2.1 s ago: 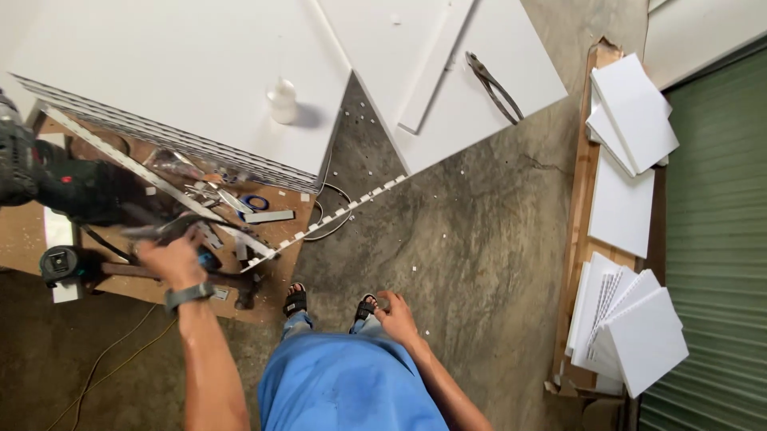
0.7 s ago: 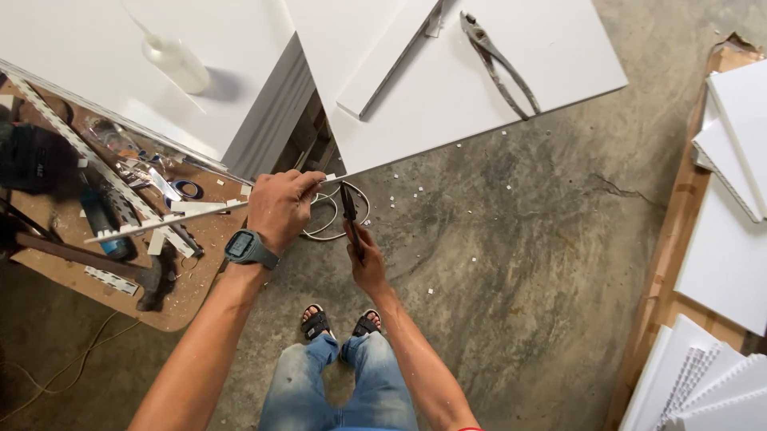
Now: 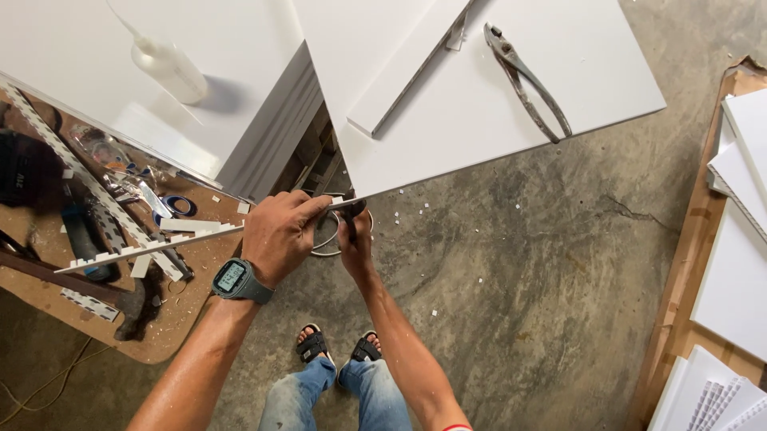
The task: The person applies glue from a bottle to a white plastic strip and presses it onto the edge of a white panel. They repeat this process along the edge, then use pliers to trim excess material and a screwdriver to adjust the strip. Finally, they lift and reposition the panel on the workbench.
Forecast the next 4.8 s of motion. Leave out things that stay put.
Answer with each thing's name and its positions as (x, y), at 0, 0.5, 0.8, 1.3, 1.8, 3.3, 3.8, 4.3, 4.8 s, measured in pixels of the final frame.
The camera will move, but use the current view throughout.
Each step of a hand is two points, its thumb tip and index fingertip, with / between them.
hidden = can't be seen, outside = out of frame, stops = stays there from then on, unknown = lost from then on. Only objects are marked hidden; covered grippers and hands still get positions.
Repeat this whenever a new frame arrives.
dark metal tin snips: (350, 219) (352, 222) (357, 225) (356, 227) (361, 223) (367, 209) (380, 285) (416, 147) (330, 22)
thin notched white plastic strip: (204, 236) (205, 246) (209, 239) (216, 232) (217, 231) (210, 216) (280, 267) (296, 175) (285, 186)
left hand: (315, 216)/(328, 200) (332, 219)/(345, 196) (334, 217)/(352, 201) (338, 218)/(355, 202) (335, 220)/(354, 205) (316, 205)/(347, 194) (351, 221)/(349, 190) (330, 182)/(314, 185) (318, 206)/(292, 186)
right hand: (341, 222)/(346, 200) (328, 238)/(336, 206) (337, 237)/(346, 204) (349, 236)/(353, 254) (345, 227)/(336, 215) (354, 220)/(353, 221) (372, 310)/(372, 309) (396, 197)/(428, 168) (300, 82)/(358, 43)

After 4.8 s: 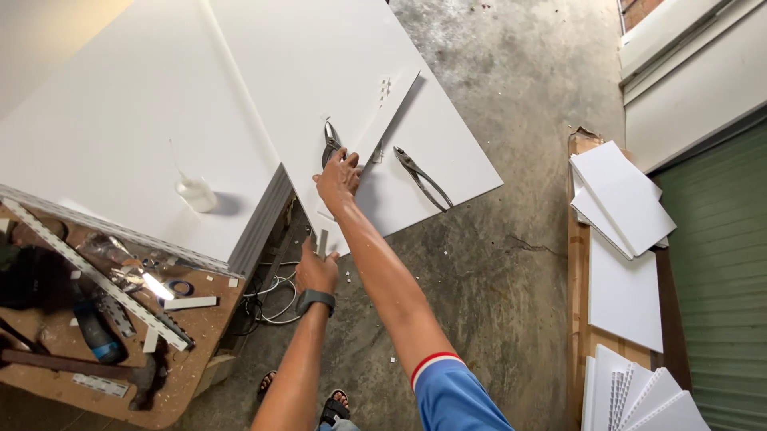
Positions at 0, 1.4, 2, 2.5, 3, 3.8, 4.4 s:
dark metal tin snips: (331, 144) (328, 175) stops
thin notched white plastic strip: (321, 245) (261, 282) (243, 317) (134, 332) (111, 327) stops
blue and black handled blade tool: (96, 326) (96, 326) (96, 326) (96, 326) (136, 349) (239, 368) (348, 302)
left hand: (336, 255)/(314, 245) (325, 271)/(326, 239) (301, 315)/(311, 305) (214, 335)/(234, 316) (146, 349)/(107, 356) (224, 384)/(238, 368) (325, 230)/(320, 243)
right hand: (313, 178)/(346, 150) (340, 262)/(359, 219) (360, 251)/(378, 208) (363, 267)/(376, 216) (371, 271)/(378, 217) (329, 312)/(318, 308) (340, 310)/(351, 310)

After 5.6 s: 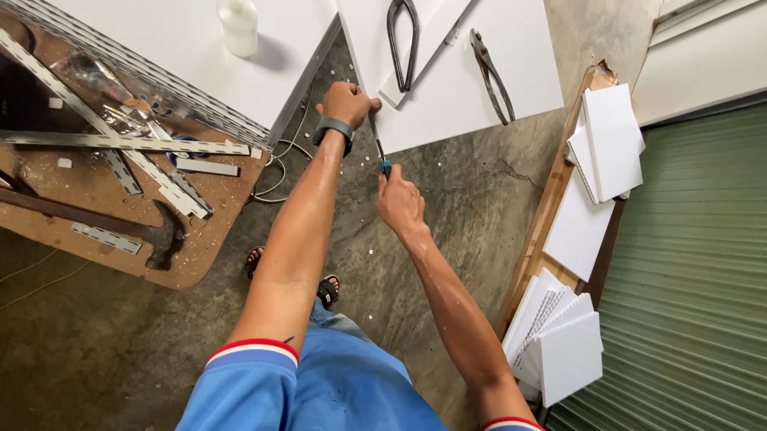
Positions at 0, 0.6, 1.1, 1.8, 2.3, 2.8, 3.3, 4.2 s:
blue and black handled blade tool: (386, 169) (383, 169) (380, 184) (384, 170) (381, 167) (368, 165) stops
left hand: (378, 107)/(368, 112) (376, 106)/(365, 108) (375, 106)/(362, 112) (371, 102)/(360, 106) (371, 103)/(359, 106) (366, 99)/(356, 104) (365, 98)/(355, 105) (362, 93)/(353, 100)
right hand: (382, 178)/(391, 180) (377, 176)/(388, 177) (374, 193)/(382, 193) (388, 179)/(398, 186) (388, 176)/(399, 186) (376, 175)/(389, 177) (376, 176)/(389, 178) (369, 170)/(380, 170)

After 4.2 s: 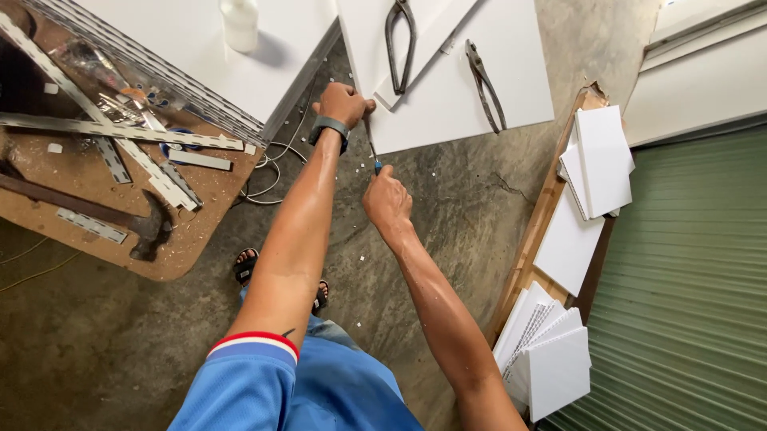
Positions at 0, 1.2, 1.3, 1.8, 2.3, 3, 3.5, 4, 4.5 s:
dark metal tin snips: (400, 40) (400, 40) (400, 40) (400, 40) (400, 40) (400, 40) (400, 40) (400, 40) (488, 13)
blue and black handled blade tool: (378, 168) (382, 294) (352, 287) (132, 170) (183, 161) (243, 199) stops
metal slip-joint pliers: (484, 85) (484, 85) (484, 85) (484, 85) (484, 85) (555, 92) (548, 82) (645, 97) (576, 22)
narrow white panel offcut: (431, 32) (431, 32) (431, 32) (431, 32) (431, 32) (431, 32) (431, 32) (431, 32) (524, 14)
large white panel: (446, 54) (446, 54) (446, 54) (446, 54) (446, 54) (446, 54) outside outside outside
left hand: (373, 103)/(364, 109) (366, 142)/(342, 114) (366, 163)/(340, 130) (313, 162)/(313, 127) (345, 159)/(343, 126) (464, 72)/(433, 19) (417, 137)/(414, 143) (489, 96)/(460, 51) (486, 52)/(468, 16)
right hand: (374, 177)/(385, 178) (380, 272)/(382, 280) (345, 269)/(345, 270) (147, 201)/(146, 175) (162, 212)/(165, 185) (530, 135)/(543, 120) (529, 93)/(536, 85) (635, 92)/(618, 95) (557, 23)/(552, 25)

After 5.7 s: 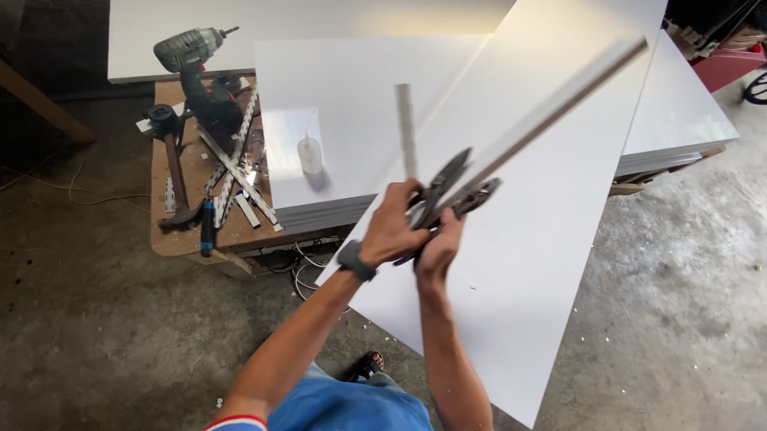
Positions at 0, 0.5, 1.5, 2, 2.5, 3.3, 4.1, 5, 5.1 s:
dark metal tin snips: (434, 195) (112, 207) (197, 196) (196, 207) (177, 198) (147, 182) stops
metal slip-joint pliers: (461, 206) (129, 166) (206, 198) (197, 207) stops
narrow white panel offcut: (527, 134) (132, 123) (225, 134) (209, 133) (200, 144) (169, 151) stops
large white panel: (521, 174) (521, 174) (521, 174) (494, 179) (495, 193) (489, 168) (380, 71) outside outside
left hand: (428, 231)/(420, 192) (118, 187)/(134, 157) (207, 161)/(187, 142) (205, 168)/(175, 149) (199, 170)/(170, 150) (282, 234)/(281, 248) outside outside outside
right hand: (449, 212)/(445, 191) (91, 171)/(144, 148) outside (512, 394)/(523, 423) (518, 405)/(501, 420) (566, 403)/(566, 405) (390, 223)/(401, 202) outside outside

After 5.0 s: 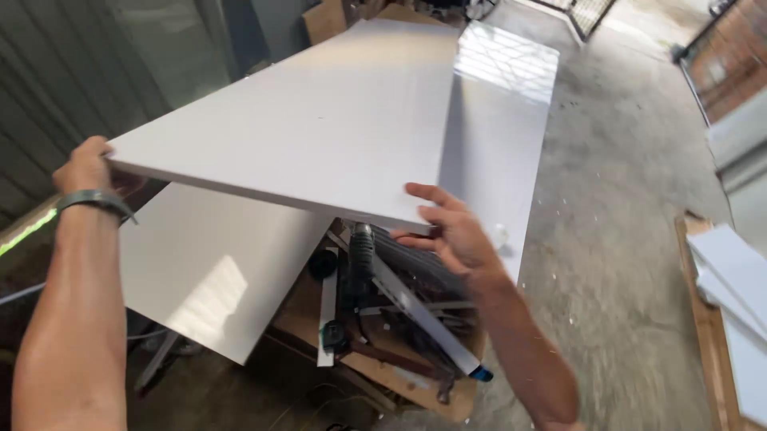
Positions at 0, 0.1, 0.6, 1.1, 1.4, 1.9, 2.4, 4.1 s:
large white panel: (330, 120) (313, 118) (272, 143) (279, 152) (273, 159) (291, 163) (291, 163) hidden
translucent glue bottle: (499, 236) (499, 236) (499, 236) (499, 236) (499, 236) (499, 236) (499, 236) (474, 317)
left hand: (104, 144)/(106, 150) (87, 140)/(86, 147) (42, 184)/(43, 190) (68, 246)/(74, 254) (48, 256)/(55, 264) unknown
right hand: (424, 207)/(407, 189) (377, 215)/(365, 197) (248, 301)/(254, 275) (248, 347)/(274, 331) (242, 354)/(271, 338) (235, 396)/(263, 372) outside (685, 305)/(681, 306)

